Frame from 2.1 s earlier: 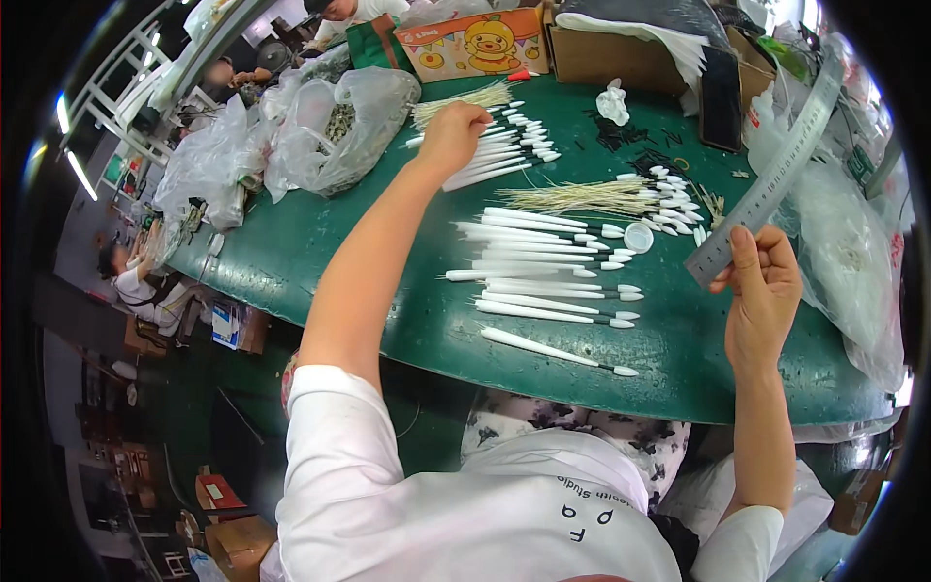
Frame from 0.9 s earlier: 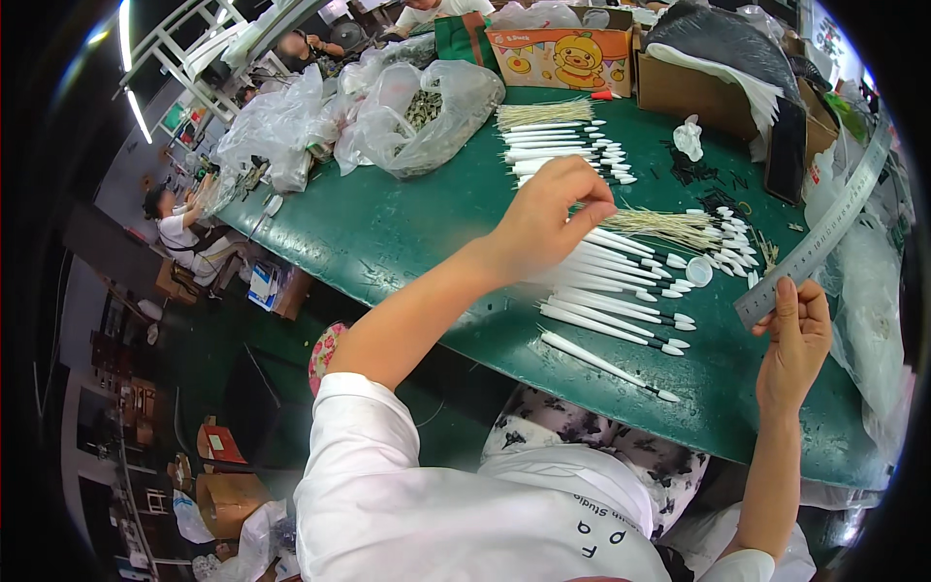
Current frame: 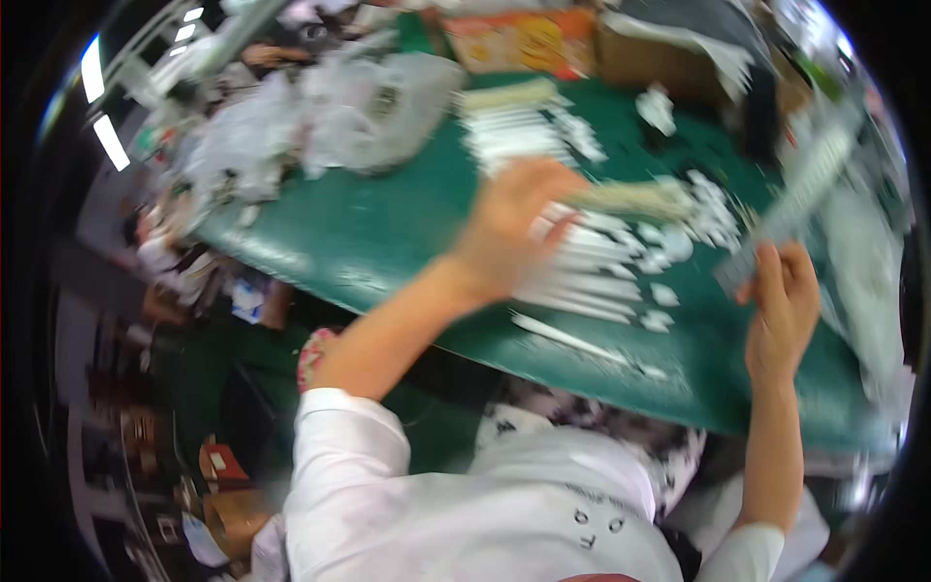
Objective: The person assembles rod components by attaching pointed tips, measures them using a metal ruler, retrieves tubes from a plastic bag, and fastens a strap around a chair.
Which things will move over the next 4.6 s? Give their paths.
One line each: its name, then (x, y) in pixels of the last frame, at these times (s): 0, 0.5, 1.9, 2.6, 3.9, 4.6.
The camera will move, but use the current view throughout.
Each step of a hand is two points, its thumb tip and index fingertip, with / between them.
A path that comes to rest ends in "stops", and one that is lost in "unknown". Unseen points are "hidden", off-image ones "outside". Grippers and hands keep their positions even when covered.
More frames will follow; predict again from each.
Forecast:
metal ruler: (803, 189) (781, 208) (757, 206) (761, 206) (790, 193) (773, 201)
white rod with pointed tip: (585, 346) (585, 346) (629, 324) (630, 321) (509, 112) hidden
left hand: (549, 206)/(552, 176) (591, 354)/(610, 336) (661, 302)/(680, 294) (665, 308)/(682, 298) (537, 118)/(538, 110) (610, 297)/(613, 285)
right hand: (762, 242)/(757, 249) (763, 241)/(756, 238) (731, 253)/(727, 255) (731, 255)/(731, 257) (761, 244)/(757, 245) unknown

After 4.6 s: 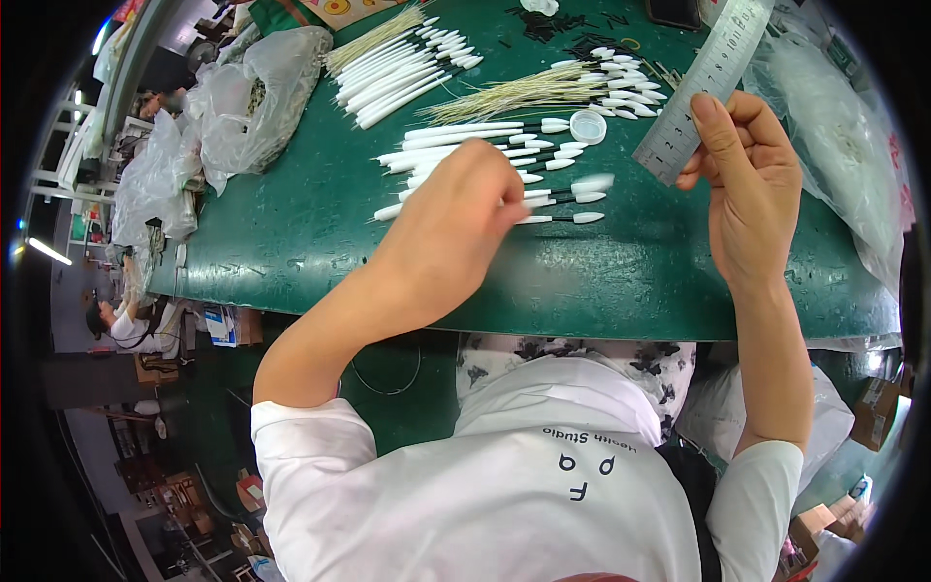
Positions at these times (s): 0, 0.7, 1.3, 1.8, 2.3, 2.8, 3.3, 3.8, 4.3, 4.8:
metal ruler: (706, 52) (683, 66) (688, 67) (693, 61) (692, 64) (735, 52) (731, 56) (858, 158) (848, 141) (835, 145)
white rod with pointed tip: (521, 198) (574, 230) (574, 233) (574, 232) (572, 237) (517, 196) (502, 201) stops
left hand: (522, 214)/(520, 198) (588, 198)/(607, 171) (593, 205)/(611, 184) (595, 207)/(615, 185) (594, 209)/(616, 186) (514, 200)/(529, 186) (513, 227)/(528, 202) (368, 231)/(363, 212) (382, 228)/(382, 218) (382, 176)/(384, 158)

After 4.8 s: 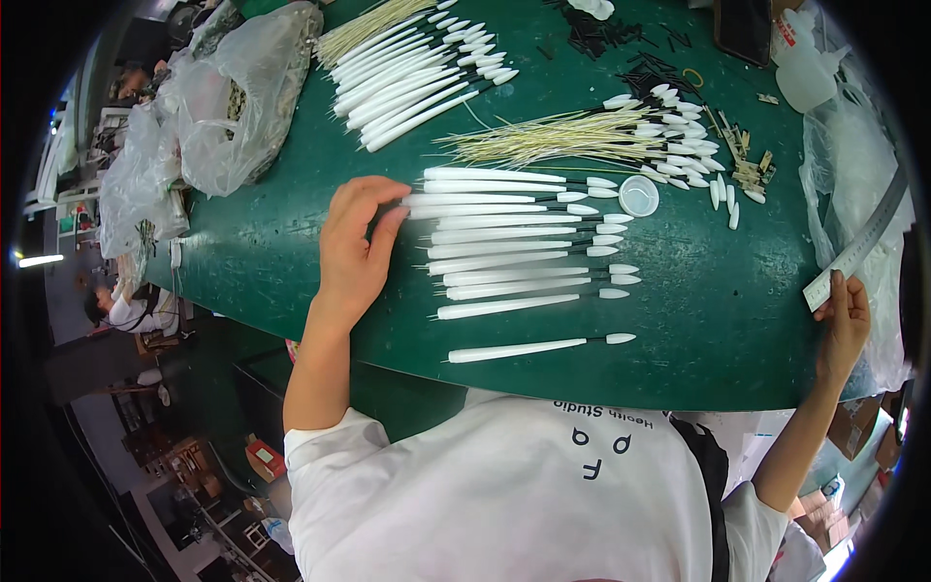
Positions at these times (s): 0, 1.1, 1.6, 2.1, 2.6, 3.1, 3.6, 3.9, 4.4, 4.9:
metal ruler: (870, 233) (838, 259) (838, 254) (834, 250) (836, 247) (836, 251) (819, 270) (835, 249) (894, 244) (888, 240)
bunch of white tipped rods: (516, 244) (526, 269) (526, 258) (516, 241) (506, 222) (428, 106) (399, 37) (395, 40) (398, 43) (392, 47)
left hand: (400, 213)/(402, 195) (502, 347)/(507, 212) (500, 309)/(516, 223) (489, 270)/(518, 206) (485, 246)/(512, 202) (396, 148)/(409, 98) (374, 62)/(378, 26) (362, 63)/(375, 36) (356, 70)/(371, 33) (343, 32)/(344, 14)
right hand: (840, 276)/(833, 276) (847, 274)/(831, 273) (846, 273)/(831, 269) (844, 274)/(830, 267) (851, 276)/(835, 263) (850, 276)/(836, 265) (844, 278)/(827, 281) (828, 267)/(822, 271) (892, 265)/(887, 264) (899, 258)/(898, 263)

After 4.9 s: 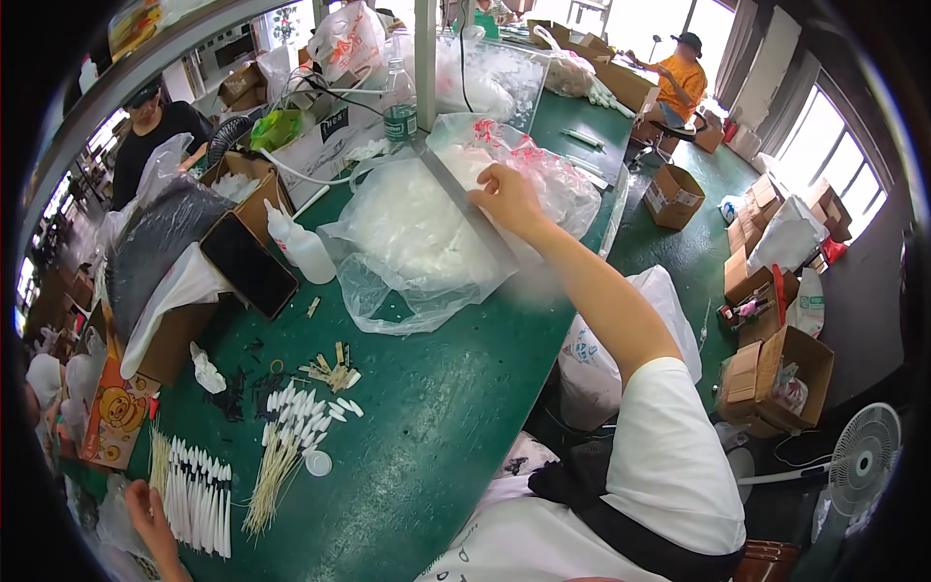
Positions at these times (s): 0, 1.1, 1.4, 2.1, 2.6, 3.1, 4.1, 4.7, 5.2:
thin stick with white tip: hidden (300, 462) (301, 462) (341, 485) (334, 482) stops
bunch of white tubes: hidden hidden hidden hidden hidden hidden hidden (616, 369) (678, 329)
left hand: (152, 497)/(142, 483) (297, 506)/(288, 499) (305, 506)/(295, 498) (332, 514)/(296, 493) (354, 517)/(333, 499) (493, 499)/(501, 494) (677, 444)/(670, 427) (679, 460)/(674, 440) (718, 473)/(701, 467)
right hand: (477, 191)/(483, 191) (334, 421)/(326, 418) (335, 420)/(327, 419) (373, 445)/(363, 441) (396, 408)/(396, 399) (651, 332)/(656, 337) (590, 391)/(596, 389) (605, 360)/(602, 360) (663, 327)/(657, 328)

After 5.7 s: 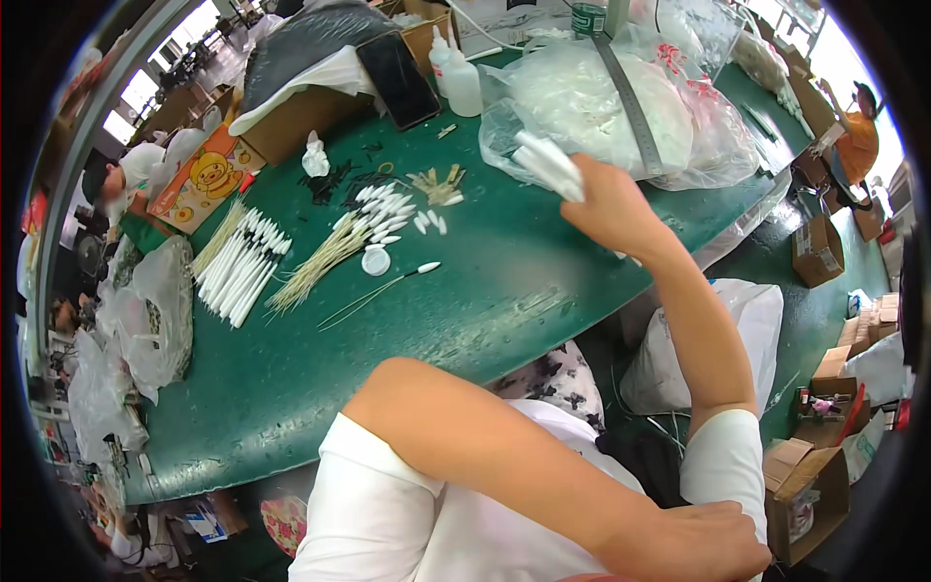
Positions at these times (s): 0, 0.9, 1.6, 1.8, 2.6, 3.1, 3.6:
black bag strap: hidden (785, 500) (811, 551) (804, 545) outside outside outside
left hand: outside (787, 488)/(771, 499) (818, 556)/(803, 567) (805, 560)/(796, 567) outside outside outside
right hand: (568, 200)/(572, 184) (695, 274)/(686, 286) (740, 568)/outside (763, 537)/(769, 564) unknown

